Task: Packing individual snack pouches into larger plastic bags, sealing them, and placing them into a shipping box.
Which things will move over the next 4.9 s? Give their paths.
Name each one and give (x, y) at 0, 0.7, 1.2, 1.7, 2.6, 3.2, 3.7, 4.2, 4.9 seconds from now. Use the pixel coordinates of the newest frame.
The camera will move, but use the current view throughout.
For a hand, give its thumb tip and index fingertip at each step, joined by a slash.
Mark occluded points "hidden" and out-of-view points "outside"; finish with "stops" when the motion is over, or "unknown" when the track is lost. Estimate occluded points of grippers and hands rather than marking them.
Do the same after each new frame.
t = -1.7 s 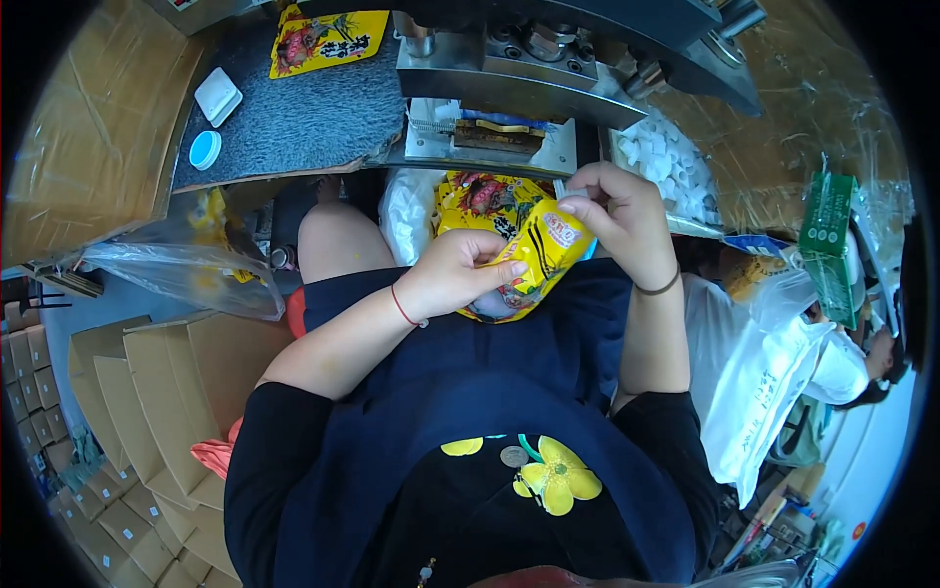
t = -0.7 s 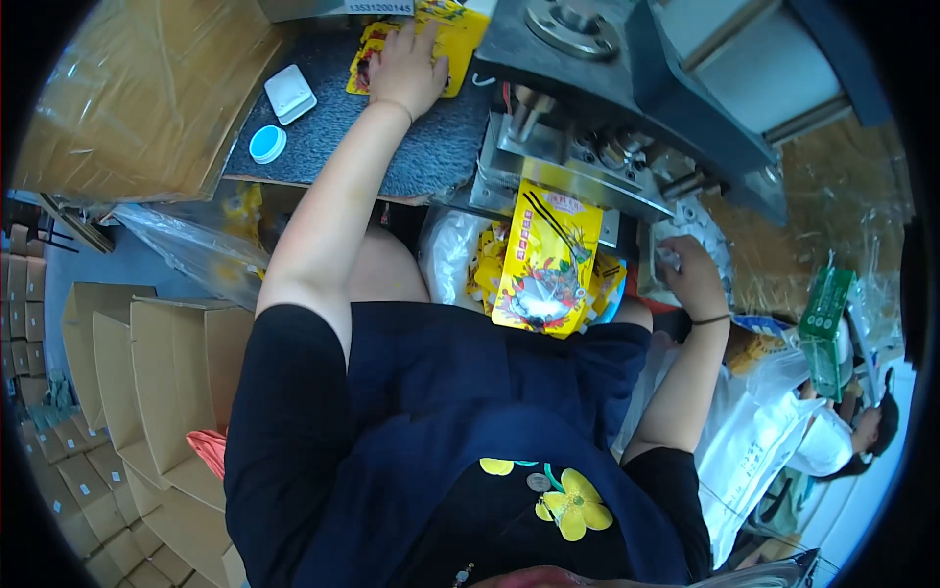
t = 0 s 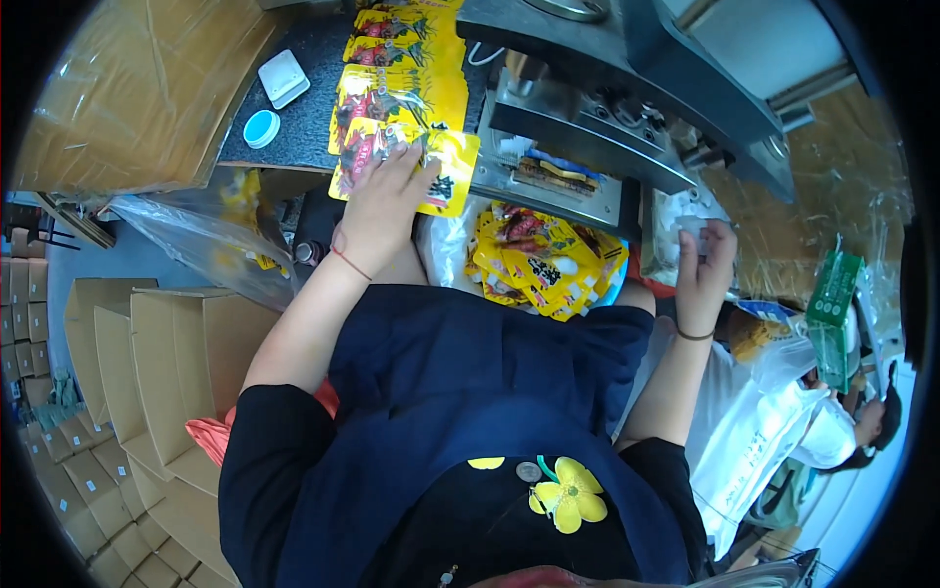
yellow snack pouch: (404, 168) (572, 301) (546, 233) (546, 233) hidden hidden hidden hidden hidden
yellow snack pouch: (399, 106) (399, 106) (399, 106) (462, 204) (544, 235) (541, 231) hidden hidden hidden
yellow snack pouch: hidden (410, 64) (410, 64) (410, 64) (410, 64) (450, 179) (558, 280) (541, 231) (538, 233)
yellow snack pouch: hidden hidden hidden (399, 111) (399, 111) (399, 111) (399, 111) (399, 111) (442, 171)
white plastic spout: (692, 229) (613, 241) hidden hidden hidden hidden hidden hidden hidden
white plastic spout: hidden hidden (628, 249) (575, 245) hidden hidden hidden hidden hidden
white plastic spout: hidden hidden hidden hidden hidden hidden hidden (671, 233) (628, 234)
left hand: (427, 202)/(426, 154) (562, 305)/(573, 296) (509, 184)/(487, 169) (449, 221)/(450, 208) (541, 224)/(547, 205) (420, 192)/(417, 188) (538, 284)/(540, 287) (541, 239)/(554, 226) (413, 191)/(418, 175)
right hand: (688, 234)/(701, 219) (640, 237)/(628, 218) (629, 261)/(627, 244) (592, 239)/(587, 232) (668, 258)/(672, 251) (681, 225)/(693, 224) (592, 229)/(594, 214) (667, 237)/(668, 217) (641, 225)/(640, 219)

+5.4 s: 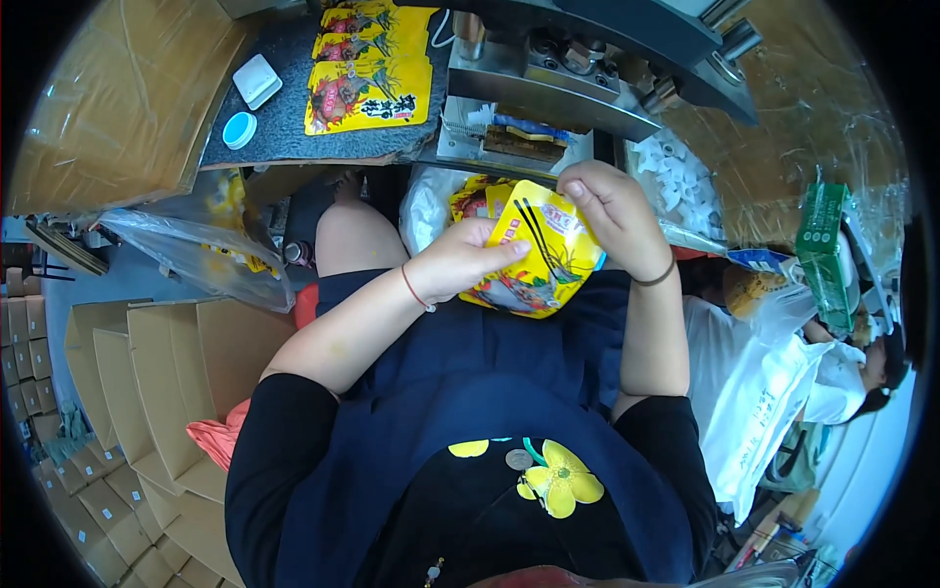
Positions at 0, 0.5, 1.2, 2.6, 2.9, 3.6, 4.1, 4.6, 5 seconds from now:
yellow snack pouch: (533, 251) (515, 200) (524, 195) hidden hidden hidden hidden hidden hidden
yellow snack pouch: (367, 96) (367, 96) (454, 184) (519, 205) (500, 217) (507, 237) hidden hidden hidden
white plastic spout: hidden hidden (628, 187) hidden (532, 144) hidden hidden hidden hidden
clear plastic bag of yellow pouches: (479, 206) (479, 206) (479, 206) (479, 206) (479, 206) (508, 238) (521, 237) (596, 268) (578, 275)
left hand: (528, 251)/(540, 250) (516, 191)/(526, 181) (437, 199)/(434, 196) (517, 203)/(528, 190) (504, 230)/(516, 213) (402, 224)/(392, 224) (497, 259)/(491, 264) (535, 335)/(523, 335) (525, 300)/(535, 277)
right hand: (568, 186)/(563, 182) (645, 177)/(655, 163) (616, 190)/(618, 175) (486, 267)/(480, 229) (479, 274)/(484, 230) (602, 255)/(594, 252) (600, 236)/(595, 236) (529, 290)/(533, 280) (508, 336)/(510, 330)

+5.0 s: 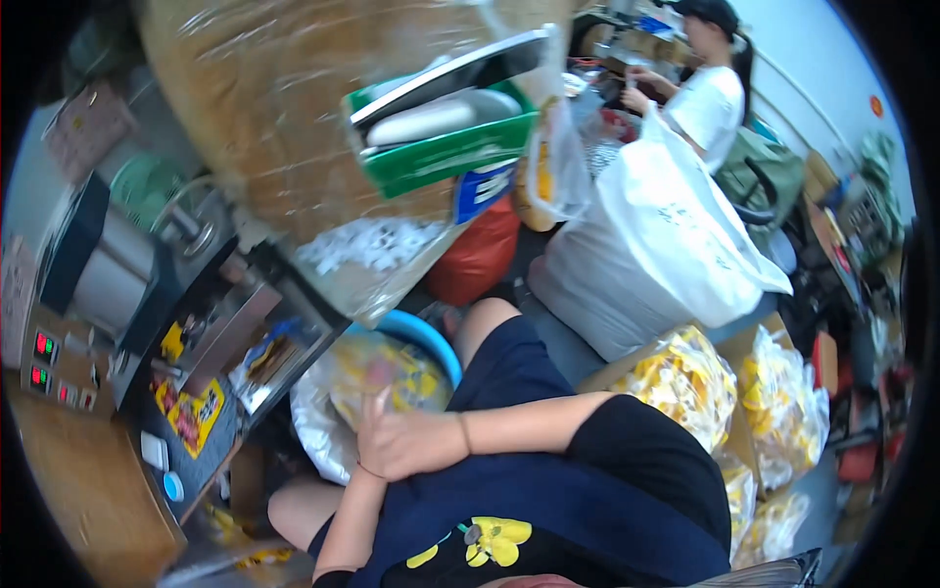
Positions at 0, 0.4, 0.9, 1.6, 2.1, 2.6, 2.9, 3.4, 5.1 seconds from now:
clear plastic bag of yellow pouches: (388, 382) (394, 378) (392, 389) (385, 385) (392, 381) (387, 385) (390, 382) (392, 386) (702, 417)
left hand: (411, 419)/(400, 399) (381, 410)/(377, 402) (382, 422)/(380, 412) (389, 433)/(388, 434) (387, 414)/(391, 410) (376, 419)/(374, 409) (386, 424)/(379, 426) (393, 432)/(387, 432) (302, 445)/(305, 441)
right hand: (396, 464)/(393, 459) (378, 410)/(380, 409) (394, 423)/(386, 416) (389, 381)/(394, 379) (395, 412)/(396, 407) (382, 418)/(365, 409) (391, 414)/(383, 412) (395, 409)/(394, 402) (631, 348)/(637, 345)

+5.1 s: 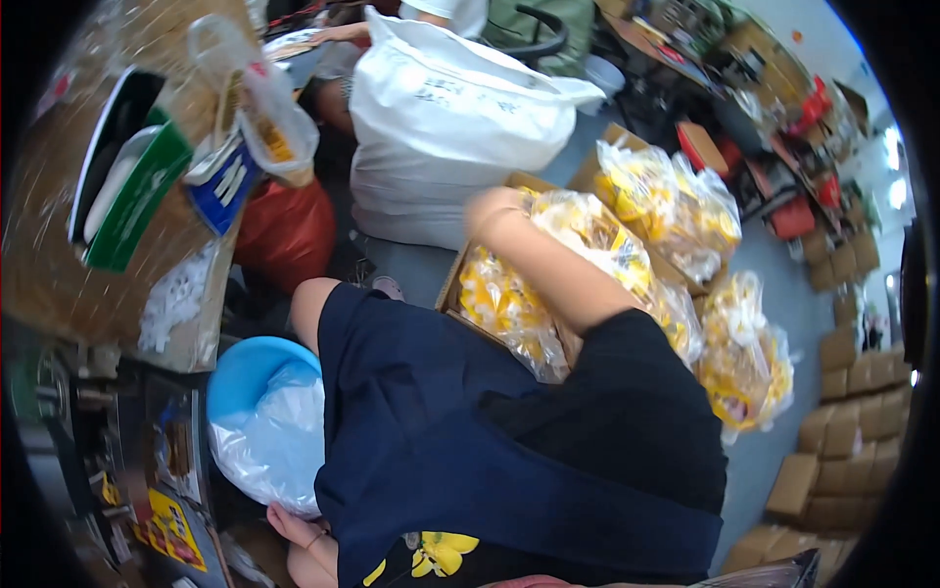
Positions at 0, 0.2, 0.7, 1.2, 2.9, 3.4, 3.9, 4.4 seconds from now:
empty clear plastic bag: hidden hidden hidden hidden (275, 423) (285, 417) (264, 449) (277, 460)
left hand: (269, 498)/(270, 493) (267, 503)/(266, 498) (290, 495)/(291, 497) (287, 494)/(285, 496) (275, 449)/(245, 443) (280, 427)/(277, 434) (256, 444)/(267, 436) (260, 473)/(270, 468)
right hand: (470, 234)/(477, 227) (333, 264)/(337, 265) (239, 432)/(241, 427) (315, 360)/(319, 355) (260, 325)/(252, 327) (270, 337)/(282, 338) (304, 441)/(303, 429) (269, 444)/(280, 445)

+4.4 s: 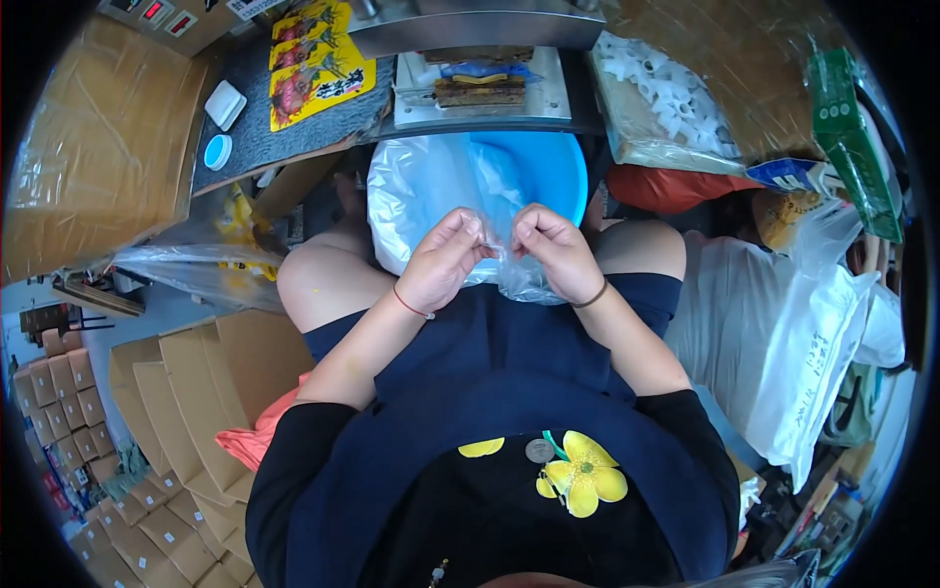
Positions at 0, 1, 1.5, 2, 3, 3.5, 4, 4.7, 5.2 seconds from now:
stack of yellow snack pouches: (319, 63) (319, 63) (319, 63) (319, 63) (319, 63) (319, 63) (316, 56) outside (353, 10)
empty clear plastic bag: (496, 243) (477, 221) (482, 211) (483, 210) (505, 197) (496, 184) stops
left hand: (472, 220)/(482, 235) (343, 214)/(354, 206) (399, 146)/(391, 118) (390, 203)/(388, 199) (441, 247)/(432, 228) (430, 266)/(424, 243) (320, 117)/(289, 76) (331, 11)/outside (331, 1)/(325, 4)
right hand: (516, 232)/(514, 242) (641, 229)/(640, 234) (603, 170)/(601, 152) (593, 222)/(591, 216) (574, 240)/(577, 214) (551, 265)/(551, 248) (616, 260)/(614, 256) (620, 248)/(617, 245) (621, 241)/(619, 238)

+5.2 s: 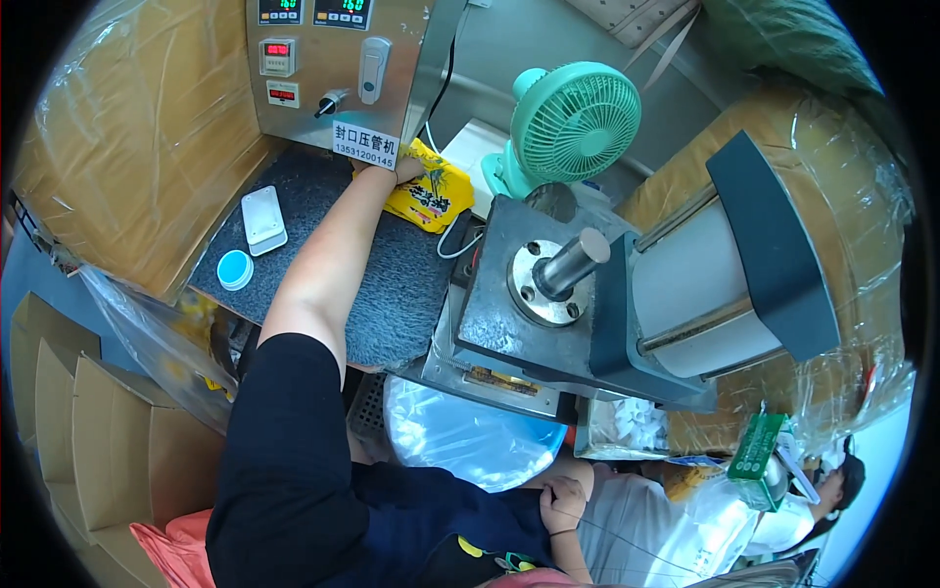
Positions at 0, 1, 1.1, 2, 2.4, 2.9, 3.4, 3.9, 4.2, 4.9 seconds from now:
stack of yellow snack pouches: (426, 188) (371, 259) (365, 267) (353, 233) (386, 236) (437, 200) (442, 190) (429, 200) stops
orange woven sack: (173, 548) (173, 548) (173, 548) (173, 548) (173, 548) (173, 548) (173, 548) (173, 548) (226, 577) outside
left hand: (415, 166)/(407, 161) (349, 276)/(326, 241) (350, 282)/(330, 248) (326, 271)/(318, 240) (363, 252)/(367, 229) (413, 201)/(413, 176) (419, 186)/(399, 157) (174, 480)/(162, 454) (214, 572)/(192, 577) outside/(225, 567)
right hand: (549, 489)/(548, 486) (542, 491)/(543, 488) (540, 490)/(540, 488) (535, 486)/(535, 484) (536, 488)/(537, 486) (543, 490)/(544, 487) (548, 486)/(549, 484) (541, 481)/(546, 476) (519, 484)/(528, 474) (279, 548)/(284, 546)

